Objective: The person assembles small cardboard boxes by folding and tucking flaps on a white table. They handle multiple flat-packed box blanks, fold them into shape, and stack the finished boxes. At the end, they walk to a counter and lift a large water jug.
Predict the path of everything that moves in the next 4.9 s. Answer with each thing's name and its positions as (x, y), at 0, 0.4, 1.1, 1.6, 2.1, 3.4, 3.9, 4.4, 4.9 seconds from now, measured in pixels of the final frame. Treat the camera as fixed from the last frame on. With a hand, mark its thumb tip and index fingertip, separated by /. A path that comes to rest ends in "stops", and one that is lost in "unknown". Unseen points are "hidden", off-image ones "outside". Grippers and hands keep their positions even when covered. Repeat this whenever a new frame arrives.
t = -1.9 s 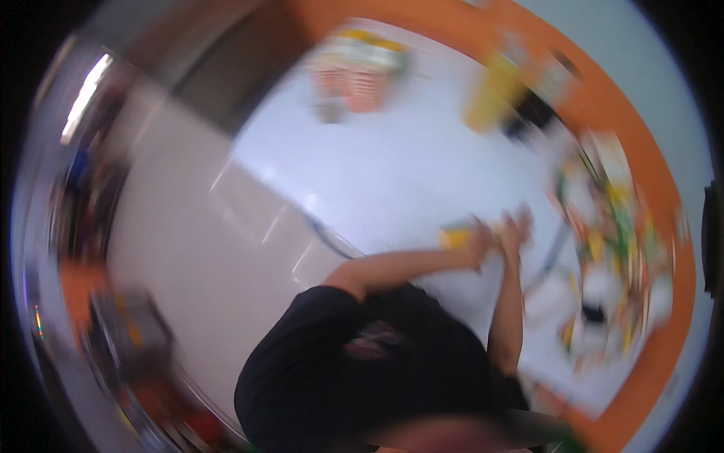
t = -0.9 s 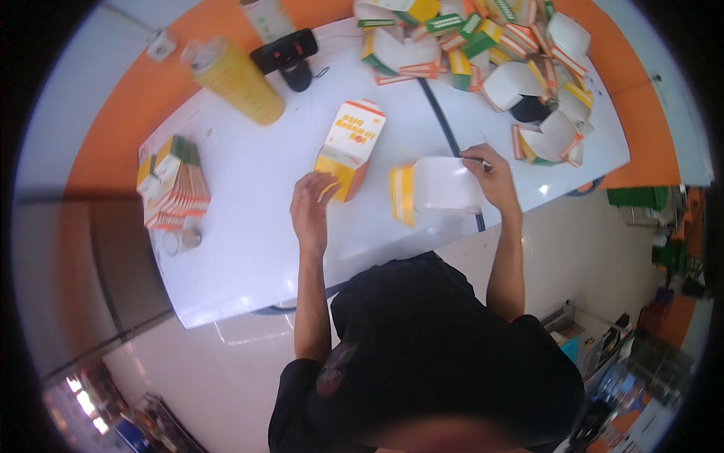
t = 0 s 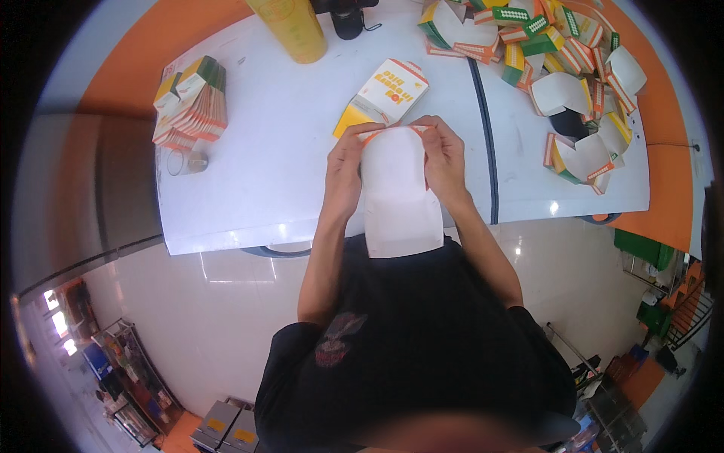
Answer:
nested stack of yellow and white boxes: (379, 102) (379, 102) (379, 102) (379, 102) (379, 102) (402, 103) (391, 111) (384, 102) (384, 102)
printed cardboard clamshell box: (399, 190) (408, 197) (410, 197) (412, 173) (410, 160) (405, 95) (400, 107) (386, 104) (386, 104)
printed cardboard clamshell box: (578, 159) (578, 159) (578, 159) (578, 159) (578, 159) (578, 159) (590, 157) (578, 139) (416, 198)
left hand: (363, 135)/(376, 126) (382, 140)/(383, 161) (381, 137)/(383, 153) (385, 162)/(382, 171) (356, 180)/(396, 162) (408, 121)/(386, 90) (397, 135)/(372, 97) (371, 110)/(345, 76) (412, 143)/(410, 126)
right hand: (424, 125)/(407, 129) (415, 139)/(415, 149) (435, 130)/(418, 132) (429, 138)/(422, 143) (431, 141)/(422, 140) (410, 92)/(444, 73) (539, 144)/(561, 135) (549, 179)/(552, 165) (483, 165)/(480, 130)

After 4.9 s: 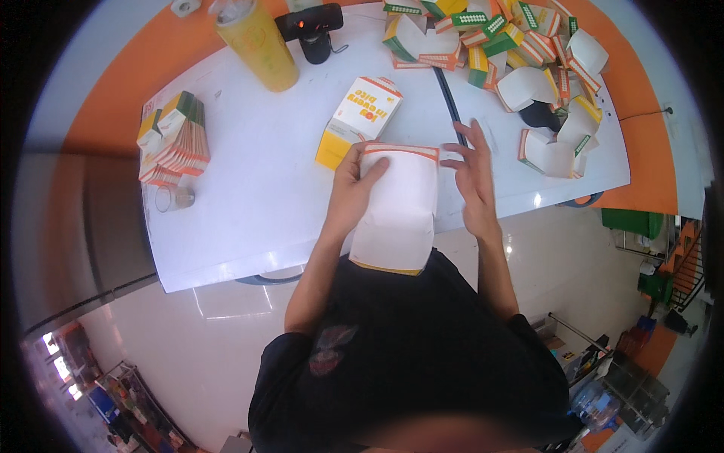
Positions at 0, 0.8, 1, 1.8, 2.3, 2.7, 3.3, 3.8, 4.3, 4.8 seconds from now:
nested stack of yellow and white boxes: (355, 122) (355, 122) (355, 122) (355, 122) (355, 122) (355, 122) (379, 122) (387, 129) (386, 128) (371, 124)
printed cardboard clamshell box: (396, 208) (390, 229) (397, 226) (392, 191) (391, 185) (363, 162) (379, 115) (389, 122) (390, 123) (375, 121)
left hand: (387, 157)/(384, 142) (368, 165)/(366, 180) (374, 163)/(369, 178) (350, 155)/(357, 183) (356, 195)/(362, 168) (366, 198)/(353, 159) (385, 152)/(366, 122) (390, 159)/(384, 123) (388, 166)/(378, 126) (364, 160)/(363, 120)
right hand: (457, 169)/(450, 136) (402, 160)/(393, 165) (406, 161)/(397, 162) (406, 148)/(409, 157) (408, 153)/(397, 160) (364, 126)/(347, 127) (388, 96)/(402, 89) (392, 109)/(422, 97) (401, 121)/(417, 109) (481, 133)/(513, 125)

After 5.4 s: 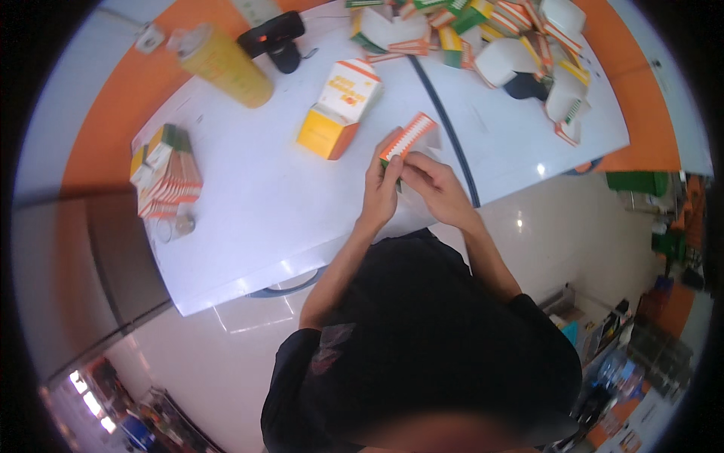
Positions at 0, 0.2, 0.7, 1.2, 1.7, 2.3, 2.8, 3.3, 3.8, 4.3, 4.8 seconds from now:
nested stack of yellow and white boxes: (338, 110) (338, 110) (338, 110) (338, 110) (338, 110) (338, 110) (351, 104) (370, 106) (364, 117) (372, 100) (368, 105)
printed cardboard clamshell box: (416, 159) (430, 205) (401, 203) (389, 209) (379, 174) (372, 138) (354, 101) (372, 103) (365, 115) (372, 98) (368, 104)
printed cardboard clamshell box: hidden hidden (409, 34) (409, 34) (409, 34) (409, 34) (409, 34) (409, 34) (409, 34) (410, 29) (374, 24)
left hand: (401, 159)/(396, 135) (382, 170)/(396, 150) (376, 159)/(382, 172) (349, 145)/(363, 159) (355, 161)/(359, 183) (375, 191)/(348, 141) (366, 131)/(339, 106) (377, 141)/(354, 107) (374, 144)/(353, 111) (380, 134)/(348, 93) (368, 145)/(306, 106)
right hand: (404, 172)/(399, 155) (449, 176)/(438, 161) (407, 142)/(415, 153) (390, 149)/(398, 163) (402, 137)/(391, 153) (378, 103)/(357, 109) (389, 57)/(380, 55) (381, 92)/(394, 78) (357, 100)/(360, 79) (424, 15)/outside (384, 65)/(385, 35)

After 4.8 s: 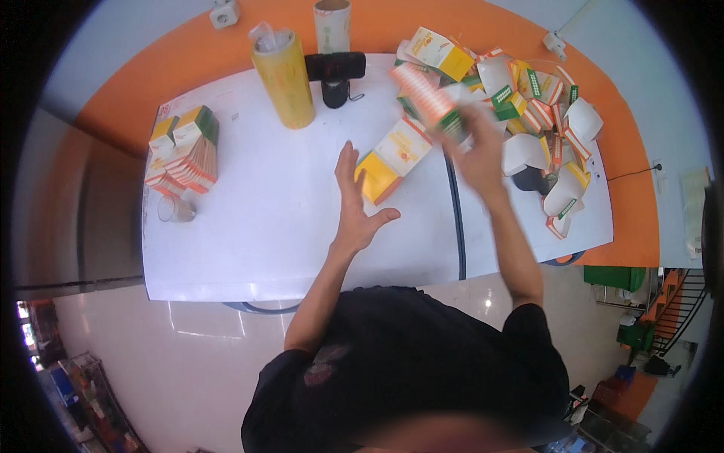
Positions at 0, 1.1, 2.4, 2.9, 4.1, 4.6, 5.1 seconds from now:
nested stack of yellow and white boxes: (391, 160) (391, 160) (391, 160) (391, 160) (389, 194) (385, 209) (347, 174)
printed cardboard clamshell box: (436, 100) (385, 253) (399, 182) (407, 211) (394, 186) (387, 206) (348, 172)
left hand: (397, 203)/(353, 149) (373, 213)/(370, 226) (380, 210)/(377, 204) (414, 257)/(394, 195) (399, 222)/(381, 192) (389, 240)/(376, 210) (361, 214)/(360, 176)
right hand: (432, 139)/(441, 112) (392, 190)/(391, 200) (417, 191)/(403, 189) (415, 190)/(409, 173) (397, 188)/(406, 179) (425, 143)/(441, 126) (453, 119)/(450, 112)

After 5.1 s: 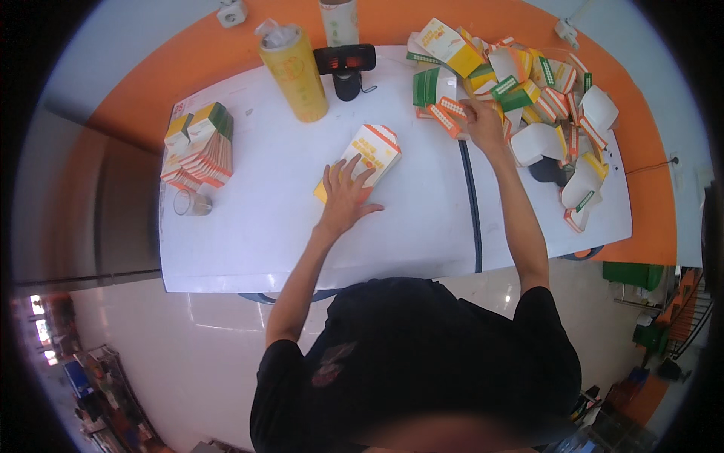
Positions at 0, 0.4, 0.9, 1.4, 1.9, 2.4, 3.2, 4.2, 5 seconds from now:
nested stack of yellow and white boxes: (360, 165) (356, 170) (356, 170) (356, 170) (356, 170) (356, 170) (356, 170) (364, 165) (370, 212)
printed cardboard clamshell box: (442, 100) (465, 126) (406, 224) (404, 243) (414, 260) (406, 258) (431, 243) (365, 160) (370, 209)
left hand: (375, 205)/(373, 167) (394, 180)/(377, 149) (396, 223)/(396, 191) (367, 201)/(371, 178) (368, 242)/(399, 208) (396, 218)/(395, 219) (406, 248)/(411, 213) (373, 199)/(356, 161) (381, 236)/(362, 200)
right hand: (466, 108)/(462, 102) (494, 160)/(481, 147) (449, 193)/(452, 164) (450, 201)/(419, 183) (440, 243)/(430, 208) (433, 218)/(430, 226) (482, 178)/(456, 204) (384, 102)/(386, 110) (374, 185)/(381, 163)

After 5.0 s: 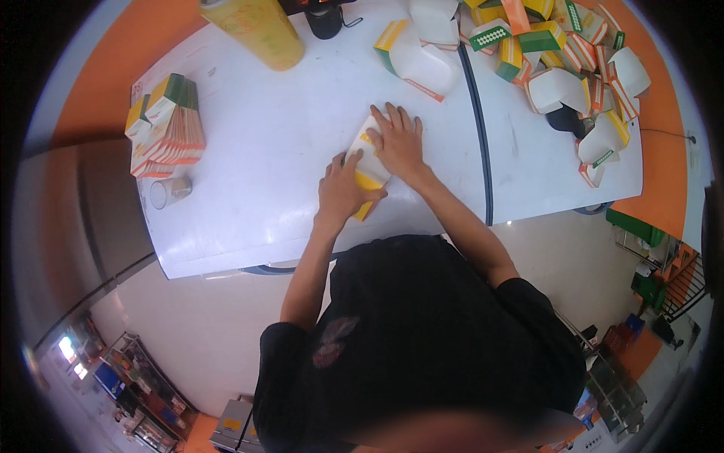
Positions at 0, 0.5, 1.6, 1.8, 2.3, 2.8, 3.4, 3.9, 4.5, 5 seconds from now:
nested stack of yellow and white boxes: (368, 168) (365, 159) (343, 150) (343, 150) (343, 150) (343, 150) (343, 150) (335, 152) (349, 115) (356, 107)
printed cardboard clamshell box: (368, 164) (365, 155) (343, 148) (343, 148) (343, 148) (343, 148) (343, 148) hidden hidden hidden
printed cardboard clamshell box: (416, 60) (416, 60) (404, 200) (401, 208) (410, 222) (431, 215) (444, 206) (333, 126) (352, 105) (358, 101)
left hand: (382, 193)/(357, 152) (375, 181)/(349, 142) (396, 167)/(381, 127) (344, 144)/(370, 123) (377, 166)/(386, 158) (398, 205)/(407, 205) (439, 276)/(419, 192) (332, 182)/(304, 146) (373, 138)/(345, 103) (379, 135)/(356, 99)
right hand: (370, 133)/(375, 107) (391, 107)/(402, 83) (474, 138)/(430, 124) (452, 140)/(410, 147) (434, 166)/(427, 179) (483, 152)/(467, 172) (477, 141)/(458, 154) (382, 47)/(335, 71) (358, 81)/(376, 48) (367, 77)/(385, 50)

